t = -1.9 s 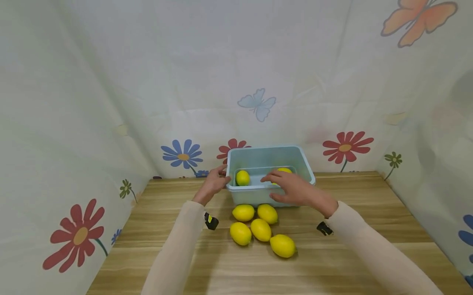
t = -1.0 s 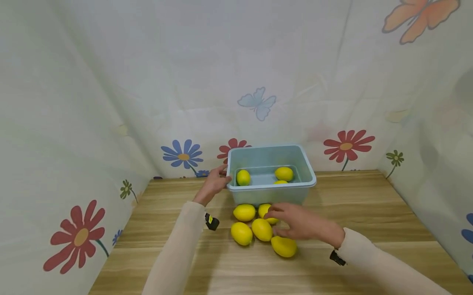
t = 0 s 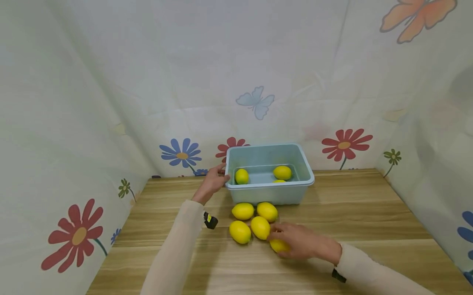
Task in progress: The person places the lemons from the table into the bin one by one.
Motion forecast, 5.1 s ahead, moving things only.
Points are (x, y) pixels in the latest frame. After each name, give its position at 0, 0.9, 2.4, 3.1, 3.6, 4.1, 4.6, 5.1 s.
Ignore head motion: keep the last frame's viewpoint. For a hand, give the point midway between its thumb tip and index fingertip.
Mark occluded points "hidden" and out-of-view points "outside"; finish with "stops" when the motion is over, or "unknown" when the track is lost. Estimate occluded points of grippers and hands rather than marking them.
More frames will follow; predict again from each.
yellow lemon: (281, 244) (282, 247) (287, 203) (281, 176) (274, 162) (266, 151) (263, 150) (266, 152)
right hand: (268, 244) (270, 250) (272, 206) (266, 179) (261, 165) (255, 155) (253, 154) (257, 156)

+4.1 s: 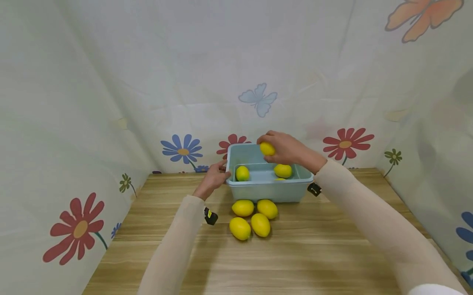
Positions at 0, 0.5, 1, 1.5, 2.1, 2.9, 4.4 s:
yellow lemon: (268, 148) (265, 147) (268, 150) (268, 154) (266, 173) stops
right hand: (256, 152) (254, 151) (258, 154) (259, 157) (259, 155) (263, 165) (298, 160)

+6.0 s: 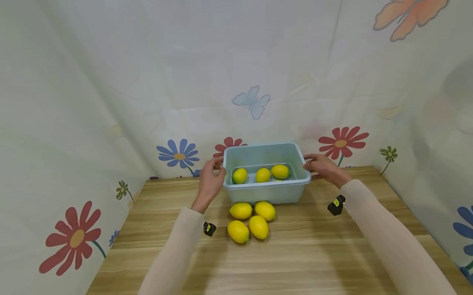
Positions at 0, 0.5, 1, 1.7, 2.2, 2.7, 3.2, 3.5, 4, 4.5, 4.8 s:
yellow lemon: (238, 232) (238, 232) (238, 232) (240, 233) (239, 239) (237, 242) (236, 230) (237, 220) (240, 207) (241, 186) (243, 176)
left hand: (220, 163) (233, 177) (237, 206) (240, 229) (242, 237) (238, 243) (237, 230) (239, 221) (242, 208) (241, 188) (244, 179)

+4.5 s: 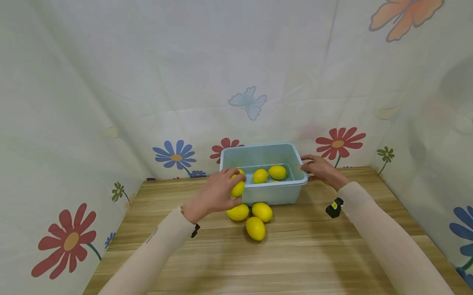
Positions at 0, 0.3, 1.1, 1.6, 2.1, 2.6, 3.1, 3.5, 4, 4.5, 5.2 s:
yellow lemon: (237, 187) (239, 177) (241, 164) (244, 168) (244, 167) (246, 170) (256, 174) stops
left hand: (238, 189) (240, 180) (242, 166) (245, 170) (246, 167) (251, 164) (254, 162) (254, 164) (251, 172) (248, 181) (242, 198)

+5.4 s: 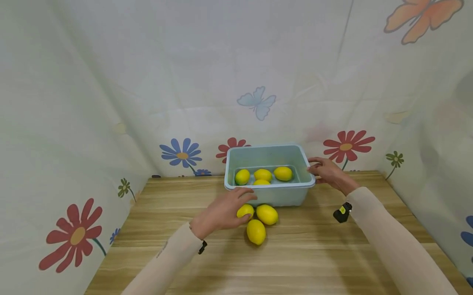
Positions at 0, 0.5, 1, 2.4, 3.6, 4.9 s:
yellow lemon: (256, 232) (256, 232) (257, 233) (251, 243) (252, 211) (253, 175)
left hand: (249, 206) (251, 220) (256, 231) (251, 247) (254, 213) (254, 178)

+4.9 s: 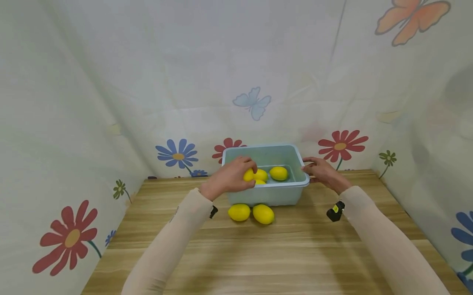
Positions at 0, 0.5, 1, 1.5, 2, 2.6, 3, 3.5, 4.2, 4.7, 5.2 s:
yellow lemon: (249, 175) (247, 164) (248, 154) (246, 153) (244, 158) (238, 176) stops
left hand: (250, 177) (249, 168) (249, 160) (248, 157) (247, 160) (249, 160) (251, 158) (253, 161) (251, 176) (246, 192) (242, 209)

